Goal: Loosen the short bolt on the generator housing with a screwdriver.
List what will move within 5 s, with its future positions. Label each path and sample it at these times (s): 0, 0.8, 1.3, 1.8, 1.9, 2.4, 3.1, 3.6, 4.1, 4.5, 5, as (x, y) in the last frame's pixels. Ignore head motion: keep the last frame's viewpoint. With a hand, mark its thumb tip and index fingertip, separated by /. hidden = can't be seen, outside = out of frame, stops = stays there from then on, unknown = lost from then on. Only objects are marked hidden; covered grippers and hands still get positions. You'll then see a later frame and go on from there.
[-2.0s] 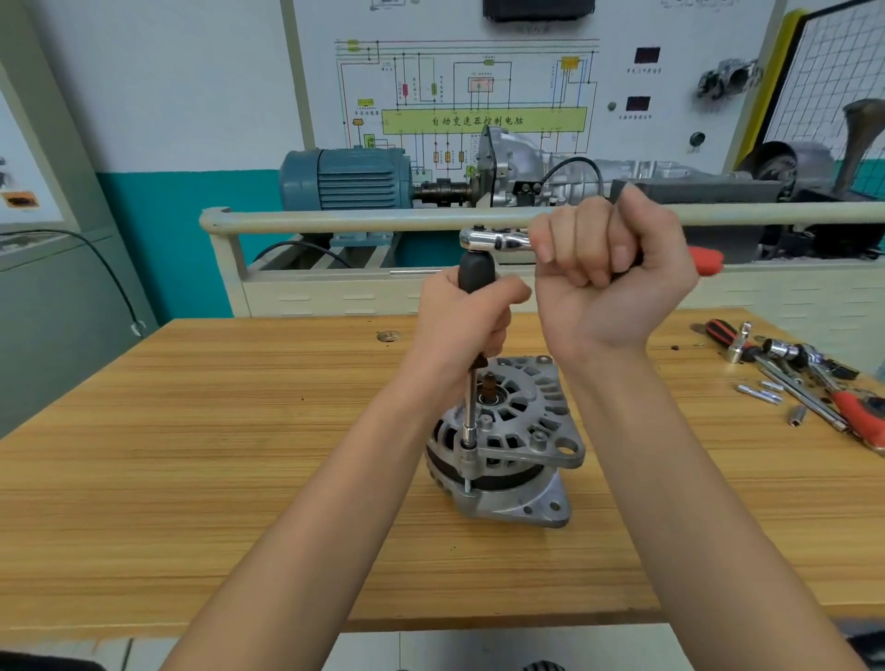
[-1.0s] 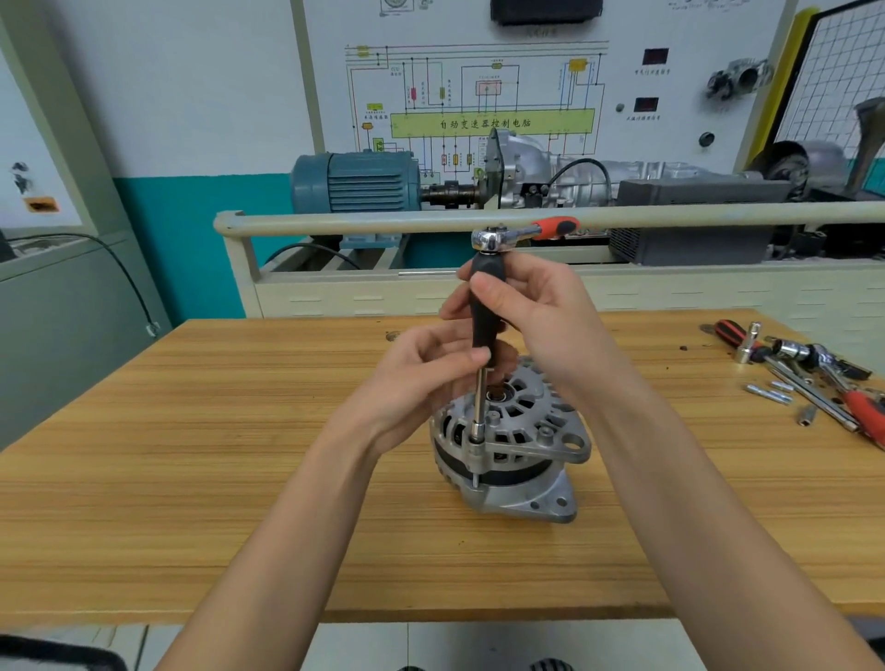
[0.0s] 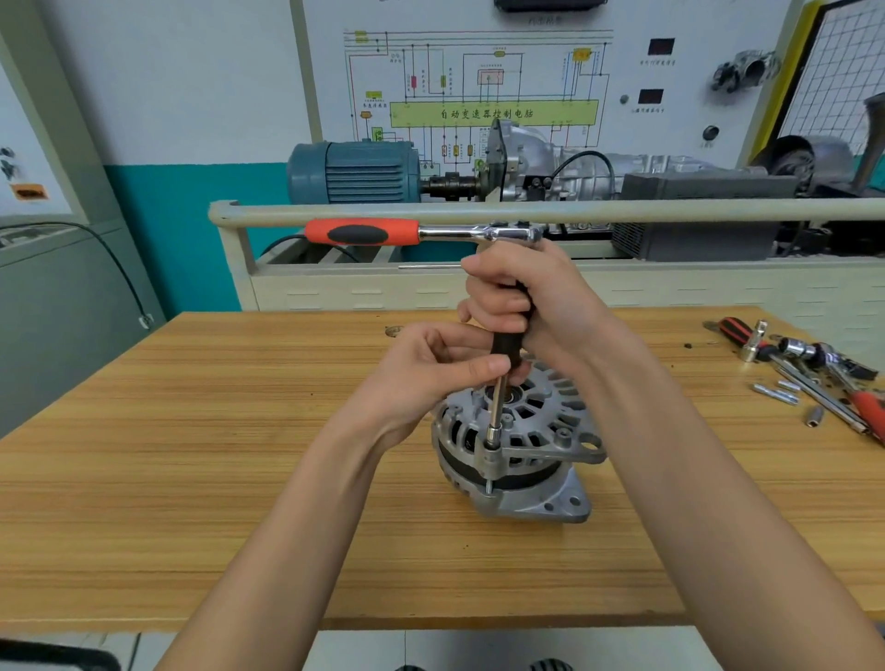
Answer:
ratchet wrench with red and black handle: (419, 232) (610, 270) (639, 285) (631, 241) (608, 231) (639, 243) (572, 230) (586, 217) (597, 217) (609, 212) (826, 43)
left hand: (506, 367)/(516, 352) (538, 414)/(526, 353) (566, 435)/(554, 399) (551, 441)/(546, 393) (548, 442)/(543, 392) (531, 400)/(539, 414) (533, 417)/(543, 413) (568, 343)/(522, 355) (535, 337)/(518, 355) (539, 342)/(520, 357) (543, 338)/(528, 354)
right hand: (456, 268)/(517, 287) (455, 241)/(508, 281) (483, 250)/(482, 297) (510, 242)/(470, 288) (514, 236)/(469, 292) (470, 254)/(485, 272) (465, 262)/(523, 284) (589, 169)/(514, 203) (503, 222)/(518, 238) (514, 217)/(577, 234) (628, 114)/(696, 124)

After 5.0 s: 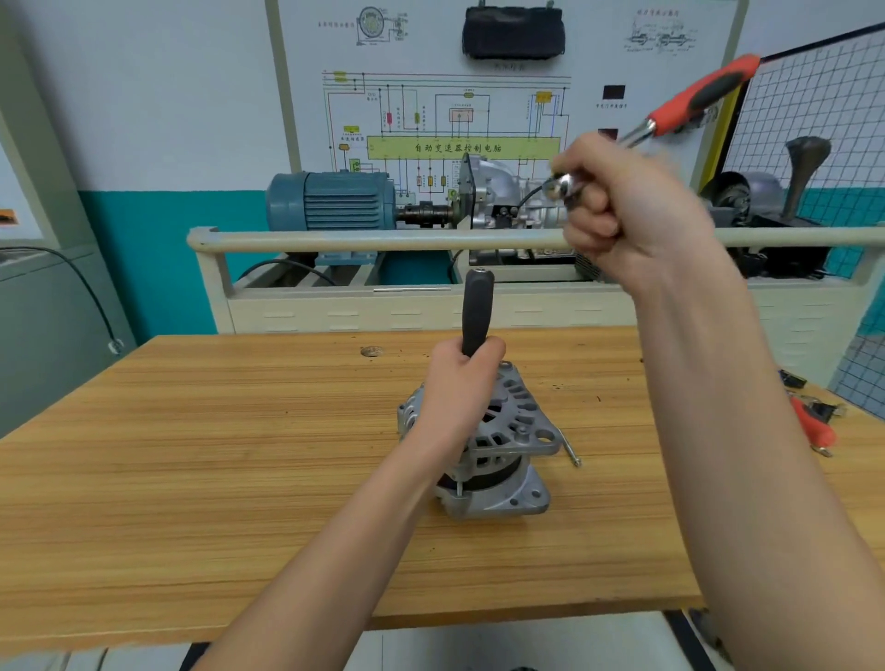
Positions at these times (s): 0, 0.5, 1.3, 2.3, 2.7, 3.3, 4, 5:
ratchet wrench with red and black handle: (653, 126) (583, 427) (548, 483) stops
left hand: (495, 349)/(479, 363) (498, 347)/(482, 369) (498, 353)/(480, 376) (479, 379)/(454, 367) (469, 361)/(482, 345) (475, 358)/(494, 348) (473, 344)/(495, 339) (480, 364)/(479, 341)
right hand: (548, 163)/(593, 173) (565, 431)/(577, 450) (482, 251)/(476, 248) (429, 283)/(441, 283) (449, 284)/(429, 284) (454, 310)/(451, 280) (477, 303)/(463, 275) (451, 307)/(450, 273)

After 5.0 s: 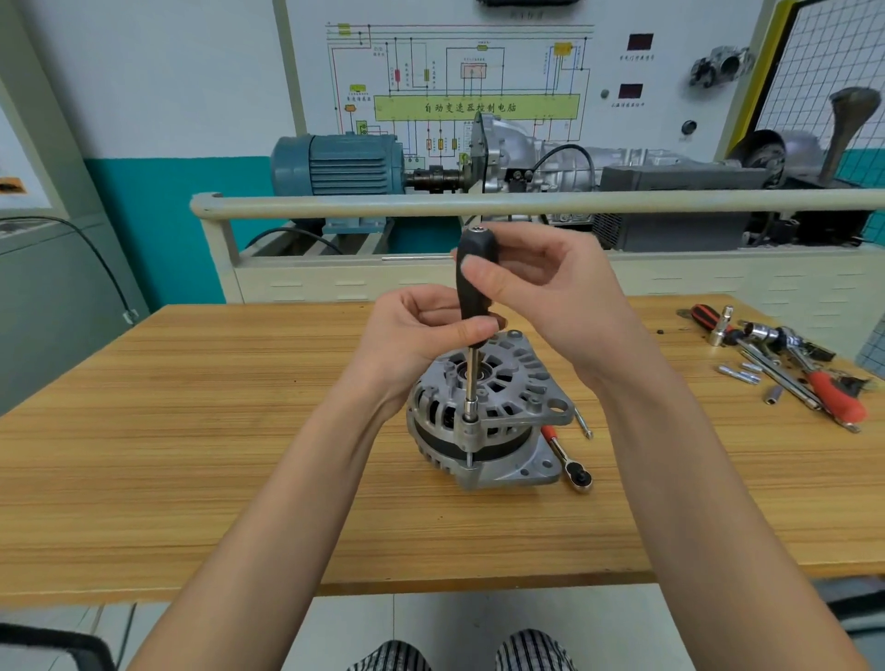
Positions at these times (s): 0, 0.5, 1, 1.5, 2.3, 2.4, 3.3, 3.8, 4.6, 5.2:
left hand: (491, 331)/(490, 307) (479, 312)/(499, 300) (510, 325)/(493, 302) (497, 330)/(496, 303) (483, 325)/(482, 301) (501, 327)/(471, 307) (510, 321)/(484, 292) (512, 329)/(472, 308) (504, 321)/(486, 294) (503, 316)/(481, 297)
right hand: (461, 269)/(460, 230) (487, 266)/(465, 236) (455, 273)/(474, 253) (463, 274)/(465, 237) (463, 282)/(459, 233) (442, 287)/(467, 226) (455, 273)/(468, 215) (446, 270)/(479, 224) (461, 263)/(468, 224) (466, 271)/(472, 221)

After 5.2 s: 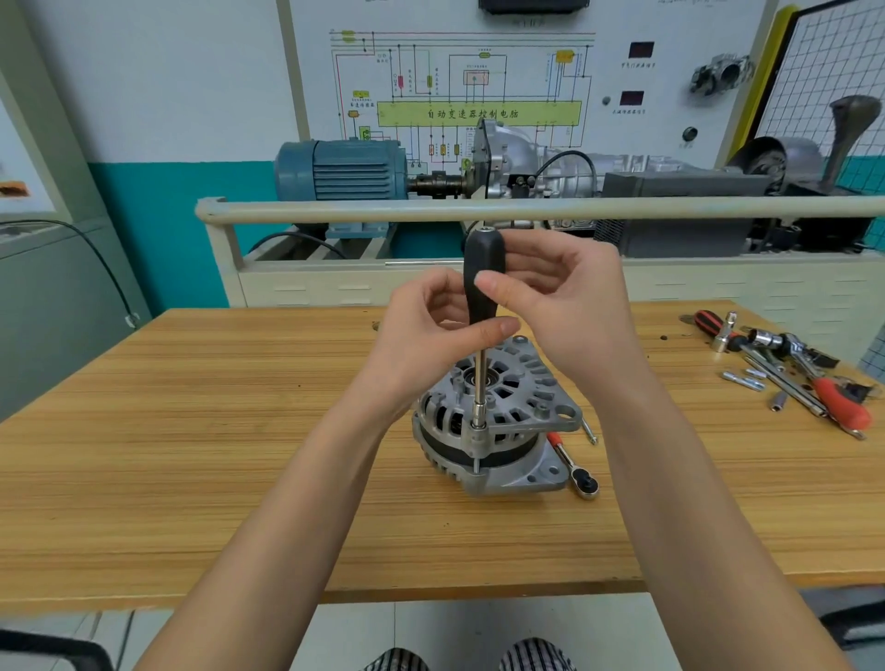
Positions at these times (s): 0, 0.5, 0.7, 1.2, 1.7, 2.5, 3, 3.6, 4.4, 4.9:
left hand: (512, 323)/(490, 304) (509, 334)/(490, 303) (485, 315)/(497, 300) (500, 322)/(502, 302) (519, 333)/(485, 309) (491, 329)/(506, 310) (503, 327)/(507, 312) (492, 323)/(508, 306) (505, 332)/(485, 307) (501, 333)/(489, 310)
right hand: (475, 278)/(482, 228) (470, 281)/(490, 234) (501, 281)/(492, 235) (474, 280)/(480, 243) (465, 279)/(490, 231) (485, 284)/(474, 246) (481, 281)/(485, 234) (490, 280)/(483, 231) (455, 288)/(485, 233) (456, 289)/(489, 239)

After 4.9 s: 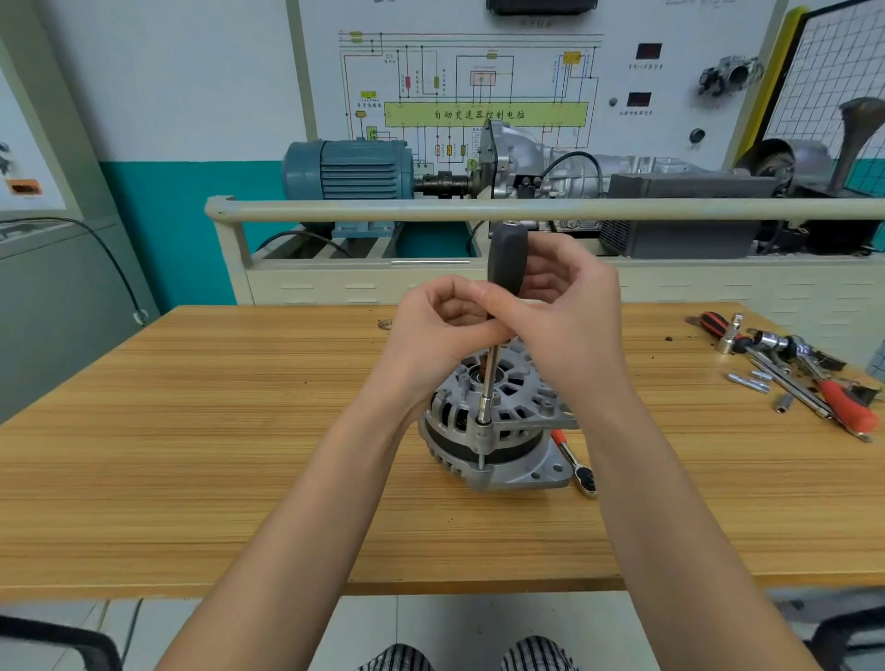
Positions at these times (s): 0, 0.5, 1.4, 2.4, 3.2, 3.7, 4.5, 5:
left hand: (508, 331)/(496, 308) (511, 333)/(496, 308) (510, 336)/(489, 311) (507, 336)/(489, 307) (498, 325)/(512, 310) (494, 325)/(503, 305) (510, 329)/(513, 309) (504, 325)/(519, 310)
right hand: (464, 287)/(496, 237) (465, 287)/(493, 243) (458, 288)/(480, 246) (458, 288)/(482, 236) (483, 275)/(478, 232) (484, 283)/(482, 234) (479, 285)/(489, 229) (486, 286)/(483, 231)

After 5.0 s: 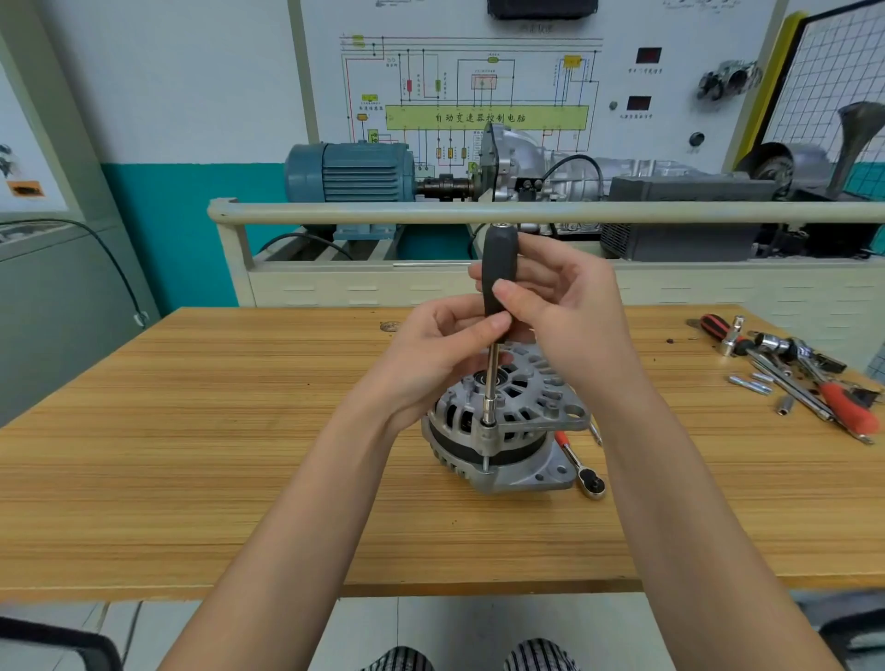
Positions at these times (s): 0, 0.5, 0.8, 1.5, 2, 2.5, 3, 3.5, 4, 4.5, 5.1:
left hand: (510, 327)/(524, 312) (506, 319)/(523, 312) (512, 327)/(504, 304) (510, 331)/(518, 308) (509, 333)/(505, 310) (510, 338)/(506, 313) (512, 340)/(501, 315) (516, 342)/(502, 316) (514, 341)/(506, 310) (520, 339)/(508, 312) (508, 329)/(521, 308)
right hand: (492, 288)/(489, 234) (493, 286)/(484, 248) (476, 284)/(496, 239) (498, 285)/(492, 239) (484, 288)/(487, 234) (471, 295)/(485, 241) (470, 291)/(495, 242) (471, 294)/(504, 243) (479, 289)/(501, 244) (476, 294)/(489, 250) (494, 292)/(490, 265)

